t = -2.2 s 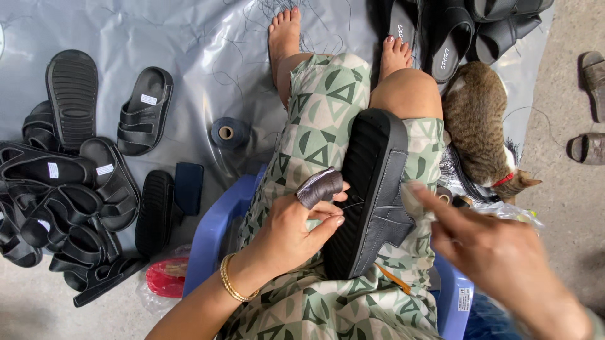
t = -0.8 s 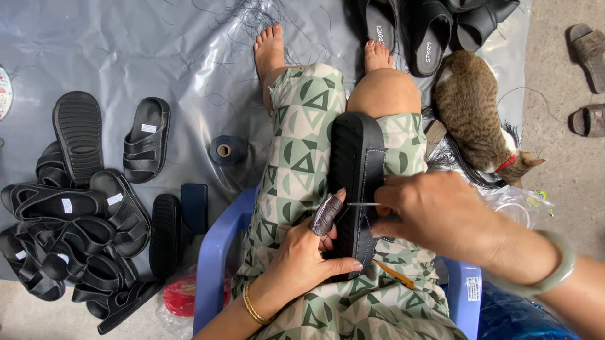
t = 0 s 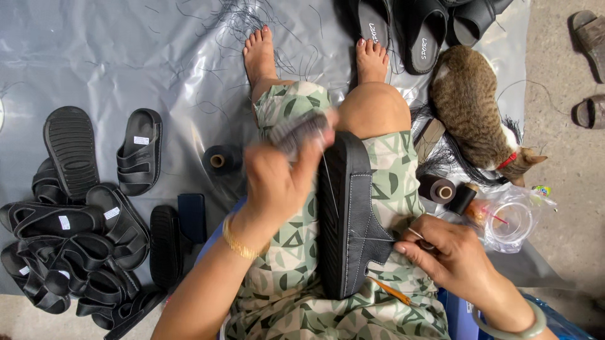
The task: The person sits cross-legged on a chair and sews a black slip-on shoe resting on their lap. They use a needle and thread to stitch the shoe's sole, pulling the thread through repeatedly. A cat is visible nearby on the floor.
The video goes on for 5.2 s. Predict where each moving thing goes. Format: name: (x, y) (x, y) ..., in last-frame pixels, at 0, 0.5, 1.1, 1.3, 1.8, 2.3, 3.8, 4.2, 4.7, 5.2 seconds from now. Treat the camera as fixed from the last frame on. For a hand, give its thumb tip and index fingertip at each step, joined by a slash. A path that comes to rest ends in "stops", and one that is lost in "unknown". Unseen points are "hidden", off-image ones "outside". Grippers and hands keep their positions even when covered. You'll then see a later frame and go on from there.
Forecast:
black slide sandal: (350, 215) (355, 215) (348, 217) (348, 216) (349, 215) (344, 226) (346, 220) (348, 223) (340, 232) (347, 217)
stitching awl needle: (422, 238) (432, 220) hidden hidden hidden hidden hidden (388, 242) (383, 236) (378, 229)
sewing thread: (330, 184) (329, 211) (326, 227) (324, 226) hidden hidden (330, 224) (325, 231) (325, 245) (327, 177)
left hand: (313, 138)/(297, 133) (213, 94)/(237, 108) (345, 266)/(324, 185) (344, 263)/(328, 184) (349, 261)/(333, 183) (347, 268)/(329, 188) (323, 241)/(318, 216) (324, 267)/(306, 222) (289, 310)/(313, 292) (235, 5)/(259, 24)
right hand: (400, 249)/(404, 244) (419, 234)/(421, 219) (391, 252)/(366, 221) (393, 251)/(367, 220) (432, 243)/(365, 221) (370, 258)/(347, 211) (468, 251)/(450, 213) (386, 247)/(384, 238) (543, 191)/(545, 184) (387, 225)/(408, 245)

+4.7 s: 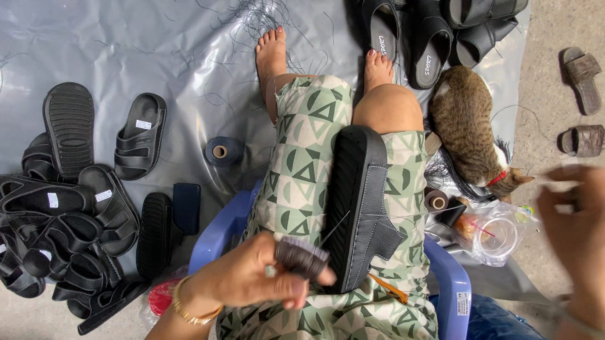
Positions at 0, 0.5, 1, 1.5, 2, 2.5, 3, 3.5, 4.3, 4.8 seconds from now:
black slide sandal: (359, 210) (365, 198) (359, 205) (337, 204) (340, 210) (333, 211) (348, 200) (353, 200) (356, 208) (360, 201)
stitching awl needle: (395, 221) (390, 216) (385, 211) hidden hidden hidden (389, 213) (405, 214) (389, 222) (406, 216)
sewing thread: (335, 229) (347, 161) (339, 203) (334, 205) (337, 203) (339, 201) (342, 198) (346, 198) (349, 206) (348, 187)
left hand: (308, 278)/(327, 267) outside/(302, 9) (215, 149)/(191, 141) (354, 243)/(340, 163) (359, 244)/(346, 161) (356, 243)/(343, 161) (336, 252)/(343, 244) (327, 217)/(329, 181) (359, 251)/(344, 187) (334, 177)/(352, 168)
right hand: (539, 197)/(542, 189) (396, 215)/(415, 235) (411, 235)/(392, 200) (398, 232)/(377, 202) (410, 232)/(374, 199) (351, 242)/(356, 182) (380, 223)/(382, 178) (417, 227)/(399, 181) (380, 225)/(385, 218) (445, 218)/(439, 190)

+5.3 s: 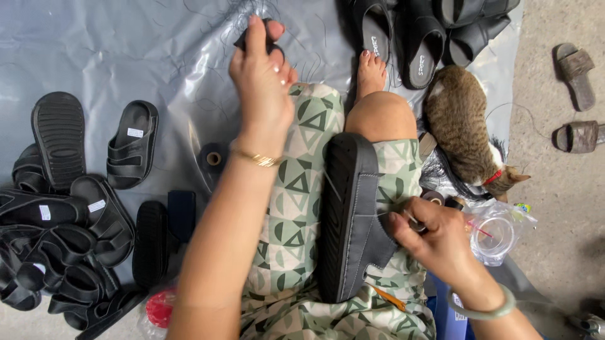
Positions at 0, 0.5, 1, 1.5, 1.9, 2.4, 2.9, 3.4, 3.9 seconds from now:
black slide sandal: (350, 217) (337, 224) (331, 220) (323, 225) (317, 224) (324, 220) (332, 214) (342, 223) (345, 211)
stitching awl needle: (413, 220) hidden hidden hidden hidden (369, 215) (377, 216) (385, 217) hidden
sewing thread: (332, 185) (326, 206) (326, 205) (326, 204) (326, 203) (334, 207) (330, 209) (336, 207) (339, 190)
left hand: (252, 17)/(280, 34) (301, 204)/(292, 149) (351, 238)/(340, 161) (348, 241)/(339, 162) (326, 225)/(309, 179) (321, 219)/(319, 212) (312, 216)/(308, 188) (346, 248)/(326, 183) (322, 187)/(339, 184)
right hand: (397, 214)/(411, 226) (394, 243)/(369, 208) (398, 236)/(371, 208) (368, 245)/(357, 188) (359, 249)/(360, 185) (369, 222)/(362, 188) (456, 240)/(437, 221) (370, 229)/(375, 222) (462, 216)/(441, 186)

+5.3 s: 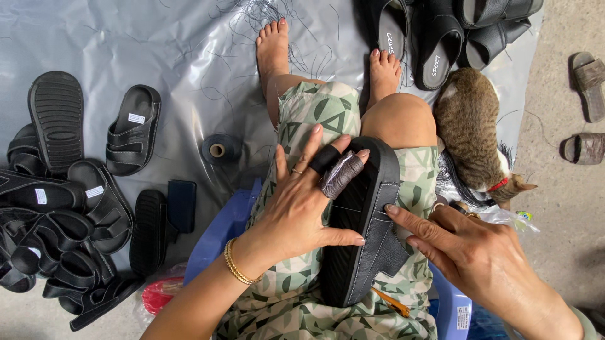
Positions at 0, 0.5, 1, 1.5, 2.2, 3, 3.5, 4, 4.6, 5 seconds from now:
black slide sandal: (363, 220) (357, 229) (351, 229) (360, 226) (369, 223) (372, 234) (374, 235) (372, 234) (374, 227) (374, 227)
stitching awl needle: hidden hidden hidden (393, 218) (398, 219) (407, 223) (413, 226) (404, 232) (447, 224) (452, 216)
sewing thread: (348, 210) (346, 213) (344, 214) (354, 208) (358, 212) (396, 228) (391, 229) (386, 233) (363, 176) (366, 190)
left hand: (365, 241)/(365, 157) (368, 243)/(366, 158) (339, 224)/(326, 188) (343, 222)/(351, 185) (339, 217)/(343, 165) (370, 258)/(356, 191) (370, 258)/(354, 207) (366, 258)/(354, 202) (356, 107)/(340, 136) (283, 18)/(301, 50)
right hand: (416, 242)/(395, 208) (391, 245)/(384, 191) (378, 260)/(384, 183) (386, 226)/(392, 182) (421, 234)/(403, 193) (437, 270)/(433, 228) (403, 236)/(402, 226) (404, 228)/(414, 232) (422, 236)/(427, 225) (432, 220)/(441, 217)

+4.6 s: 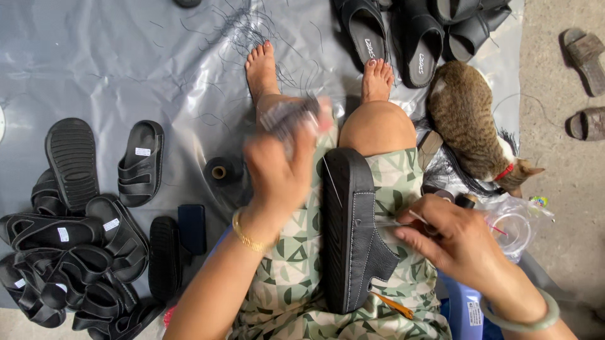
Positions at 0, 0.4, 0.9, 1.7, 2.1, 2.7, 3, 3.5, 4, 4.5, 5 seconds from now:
stitching awl needle: (423, 221) (428, 213) (403, 217) hidden hidden (375, 220) (376, 216) (476, 221) (409, 211) (400, 231) (399, 239)
sewing thread: (333, 184) (335, 198) (327, 210) (332, 210) (332, 208) (332, 203) (339, 207) (333, 215) (337, 212) hidden hidden
left hand: (308, 124)/(304, 151) (231, 56)/(255, 79) (341, 238)/(323, 161) (358, 246)/(345, 157) (356, 247)/(343, 160) (316, 253)/(310, 227) (325, 216)/(324, 192) (320, 225)/(317, 198) (342, 246)/(320, 211) (325, 300)/(323, 242) (328, 295)/(326, 234)
right hand: (400, 235)/(406, 224) (409, 219)/(417, 215) (402, 244)/(394, 215) (440, 241)/(374, 207) (387, 224)/(343, 194) (375, 234)/(363, 188) (371, 229)/(367, 186) (475, 232)/(449, 192) (391, 229)/(390, 210) (371, 246)/(376, 246) (374, 239)/(382, 245)

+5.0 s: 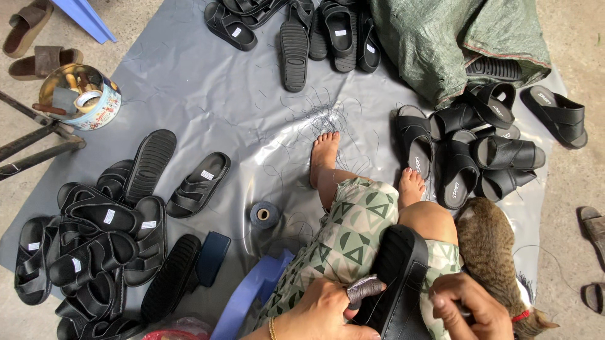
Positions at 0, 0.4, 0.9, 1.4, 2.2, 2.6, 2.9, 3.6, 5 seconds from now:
stitching awl needle: (451, 303) (449, 308) (412, 322) (408, 332) (432, 301) (429, 304) (424, 299) (457, 310) (443, 294)
sewing thread: hidden hidden hidden hidden (379, 302) (380, 292) (382, 284) (385, 267) (396, 234)
left hand: (376, 337)/(383, 285) (374, 335)/(382, 287) (374, 332)/(381, 289) (375, 335)/(382, 290) (377, 332)/(382, 290) (375, 331)/(381, 292) (374, 331)/(380, 292) (368, 291)/(356, 235) (371, 131)/(377, 143)
right hand: (432, 296)/(434, 306) (426, 304)/(427, 316) (414, 314)/(421, 291) (403, 321)/(420, 289) (419, 287)/(423, 292) (420, 291)/(420, 292) (425, 290)/(421, 295) (439, 301)/(435, 296) (426, 278)/(446, 303)

